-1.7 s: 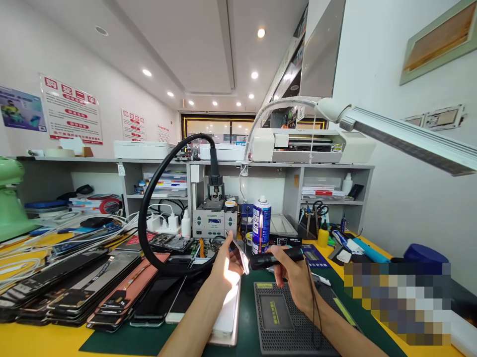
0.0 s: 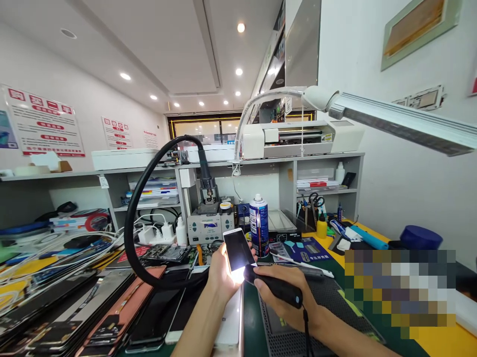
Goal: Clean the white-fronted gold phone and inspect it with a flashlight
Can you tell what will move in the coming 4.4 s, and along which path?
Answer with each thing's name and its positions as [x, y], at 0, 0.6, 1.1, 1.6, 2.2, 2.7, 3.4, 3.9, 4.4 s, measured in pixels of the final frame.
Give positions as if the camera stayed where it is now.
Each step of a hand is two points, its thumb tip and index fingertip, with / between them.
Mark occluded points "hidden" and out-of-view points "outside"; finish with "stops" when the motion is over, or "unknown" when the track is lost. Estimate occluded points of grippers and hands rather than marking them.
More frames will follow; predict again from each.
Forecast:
black flashlight with wrist strap: [274, 285] [276, 284] [277, 284] [276, 275] [278, 269] [276, 278] [263, 316] [264, 341] [267, 322]
right hand: [263, 284]/[258, 270] [262, 284]/[254, 273] [264, 283]/[257, 269] [262, 276]/[257, 258] [265, 268]/[261, 252] [263, 278]/[257, 265] [252, 312]/[243, 292] [252, 338]/[242, 316] [256, 324]/[248, 301]

